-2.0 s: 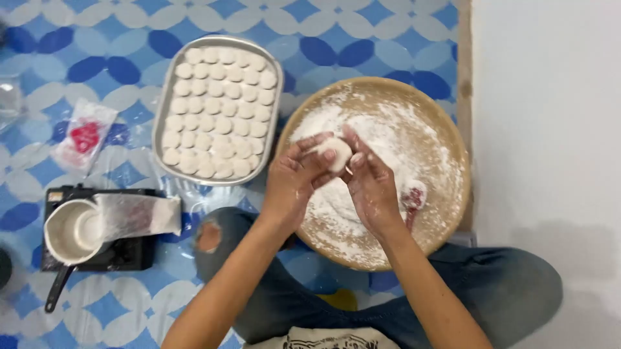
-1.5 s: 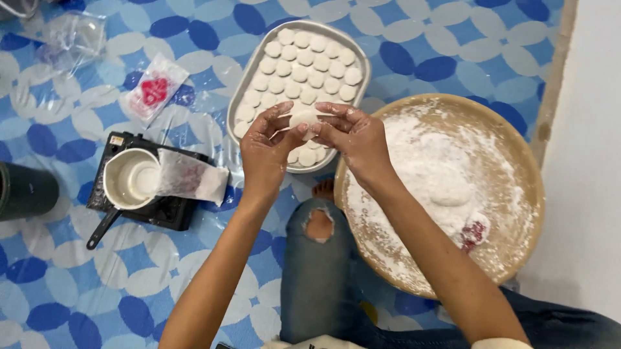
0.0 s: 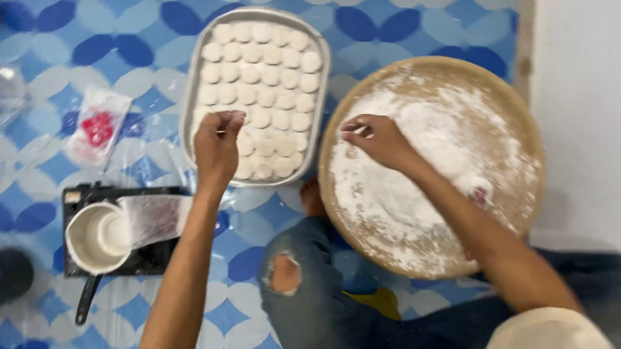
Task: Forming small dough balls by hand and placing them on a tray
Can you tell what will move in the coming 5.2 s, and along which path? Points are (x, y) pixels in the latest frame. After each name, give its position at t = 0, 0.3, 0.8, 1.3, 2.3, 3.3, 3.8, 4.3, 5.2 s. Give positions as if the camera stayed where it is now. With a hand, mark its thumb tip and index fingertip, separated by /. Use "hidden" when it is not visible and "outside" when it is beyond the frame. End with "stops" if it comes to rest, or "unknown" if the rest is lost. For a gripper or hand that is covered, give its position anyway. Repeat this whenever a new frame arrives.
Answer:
small white dough ball: hidden hidden hidden (431, 166) (579, 153) (563, 152) (510, 162) (486, 160) (452, 229)
left hand: (241, 118)/(238, 120) (387, 141)/(375, 138) (459, 170)/(459, 169) (416, 177)/(424, 157) (433, 152)/(434, 145) (457, 155)/(448, 149) (417, 185)/(434, 171) (482, 99)/(498, 125) (458, 125)/(496, 129)
right hand: (345, 138)/(344, 129) (450, 170)/(449, 158) (436, 178)/(439, 156) (434, 177)/(439, 154) (585, 170)/(580, 138) (578, 158)/(574, 144) (528, 174)/(524, 156) (496, 176)/(501, 162) (465, 241)/(459, 152)

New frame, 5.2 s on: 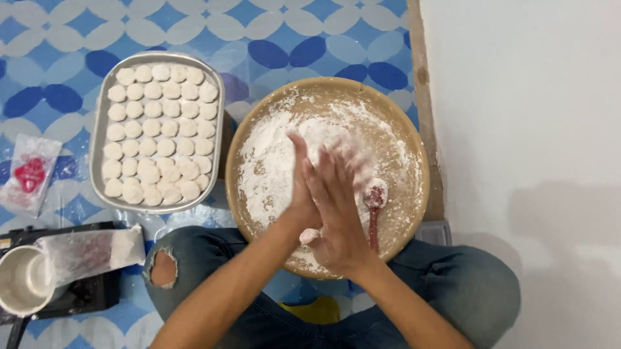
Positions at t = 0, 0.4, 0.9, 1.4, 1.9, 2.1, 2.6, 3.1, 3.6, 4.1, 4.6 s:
left hand: (305, 140)/(356, 137) (267, 125)/(323, 119) (308, 128)/(352, 151) (345, 174)/(343, 180) (325, 206)/(331, 183) (324, 199)/(329, 180) (318, 197)/(323, 191) (323, 209)/(333, 205) (325, 203)/(327, 189) (317, 193)/(323, 185) (332, 210)/(338, 196)
right hand: (303, 246)/(302, 165) (310, 238)/(306, 162) (333, 164)/(353, 117) (409, 146)/(397, 135) (344, 205)/(343, 201) (337, 209)/(332, 194) (330, 226)/(333, 197) (334, 220)/(344, 190) (330, 224)/(331, 198) (327, 229)/(328, 200) (339, 224)/(345, 196)

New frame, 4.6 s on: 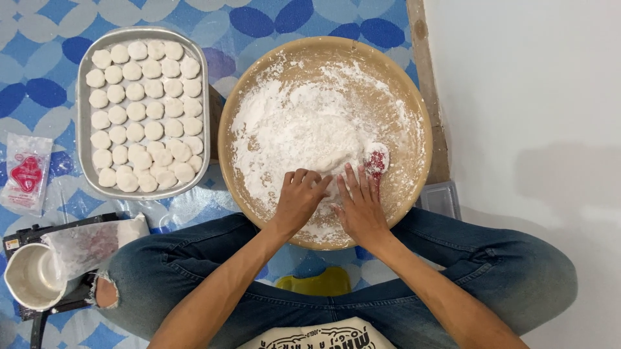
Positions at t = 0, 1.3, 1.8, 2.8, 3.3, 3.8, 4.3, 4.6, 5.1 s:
small white dough ball: hidden (330, 154) (336, 168) (325, 156) (337, 166) (328, 159) (331, 157) (333, 165) (336, 159)
left hand: (326, 192)/(330, 177) (338, 162)/(325, 117) (320, 159)/(332, 133) (331, 169)/(328, 121) (328, 155)/(339, 130) (320, 144)/(328, 135) (329, 160)/(329, 150) (327, 176)/(324, 161) (342, 165)/(338, 150)
right hand: (335, 206)/(338, 177) (328, 187)/(317, 138) (317, 187)/(337, 154) (340, 188)/(335, 156) (344, 184)/(337, 156) (340, 178)/(352, 121) (347, 172)/(336, 149) (342, 170)/(336, 161) (343, 159)/(339, 153)

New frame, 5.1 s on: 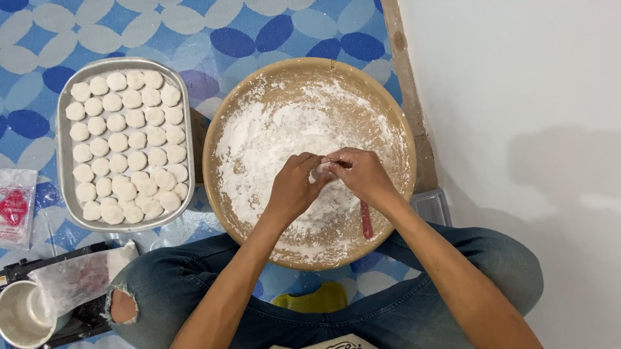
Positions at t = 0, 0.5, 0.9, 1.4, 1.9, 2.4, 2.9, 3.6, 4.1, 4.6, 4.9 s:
small white dough ball: (322, 170) (314, 161) (307, 155) (315, 161) (308, 159) (339, 186) (310, 212) (267, 251) (290, 210) (316, 211) (298, 258)
left hand: (329, 175)/(324, 161) (325, 180)/(322, 159) (288, 132)/(305, 129) (317, 157)/(318, 136) (308, 154)/(311, 130) (304, 166)/(335, 134) (259, 157)/(302, 114) (254, 254)/(251, 154) (289, 162)/(308, 118) (231, 154)/(301, 118) (250, 159)/(321, 130)
right hand: (330, 169)/(326, 164) (355, 145)/(362, 122) (327, 161)/(329, 147) (305, 168)/(346, 98) (320, 156)/(327, 119) (349, 154)/(316, 107) (292, 208)/(273, 131) (274, 194)/(290, 123) (282, 227)/(268, 172) (300, 184)/(311, 138) (274, 238)/(277, 169)

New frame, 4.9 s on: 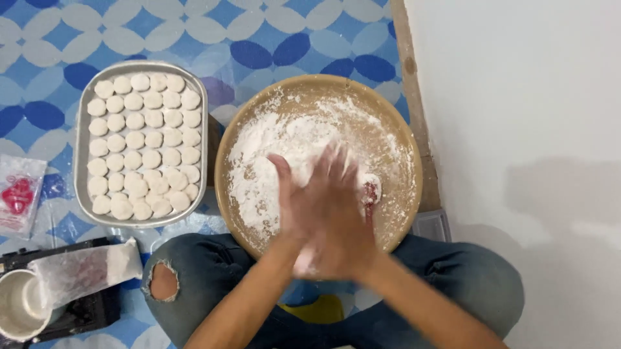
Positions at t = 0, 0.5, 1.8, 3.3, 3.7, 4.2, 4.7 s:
small white dough ball: (305, 262) (321, 200) (289, 262) (312, 188) (303, 210) (291, 243) (276, 282)
left hand: (266, 162)/(334, 140) (284, 177)/(343, 174) (290, 185)/(319, 167) (300, 169)/(317, 183) (308, 190)/(299, 175) (305, 187)/(328, 183) (283, 207)/(337, 180)
right hand: (284, 240)/(291, 174) (309, 199)/(331, 130) (267, 239)/(304, 162) (299, 225)/(304, 158) (331, 214)/(334, 175) (312, 177)/(307, 135) (268, 288)/(260, 207)

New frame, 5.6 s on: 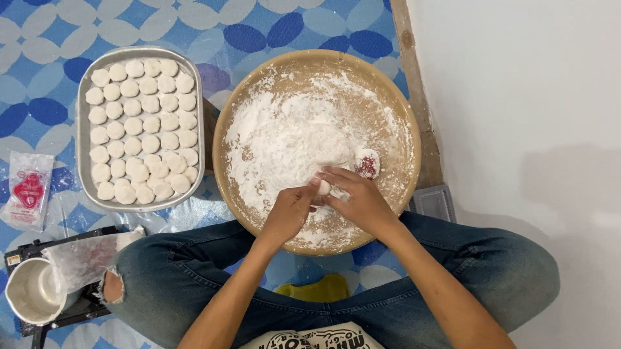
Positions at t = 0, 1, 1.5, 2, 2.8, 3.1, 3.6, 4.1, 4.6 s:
small white dough ball: (323, 187) hidden hidden (332, 209) (276, 191) (258, 185) (264, 189) (284, 206) (284, 206)
left hand: (318, 180)/(326, 194) (291, 186)/(317, 161) (267, 187)/(319, 158) (325, 196)/(336, 185) (250, 182)/(250, 163) (233, 194)/(231, 175) (265, 209)/(257, 185) (284, 212)/(247, 185) (302, 222)/(256, 178)
right hand: (322, 201)/(318, 178) (287, 211)/(293, 145) (277, 218)/(311, 159) (347, 171)/(353, 113) (354, 175)/(339, 170) (360, 168)/(347, 165) (404, 152)/(393, 147) stops

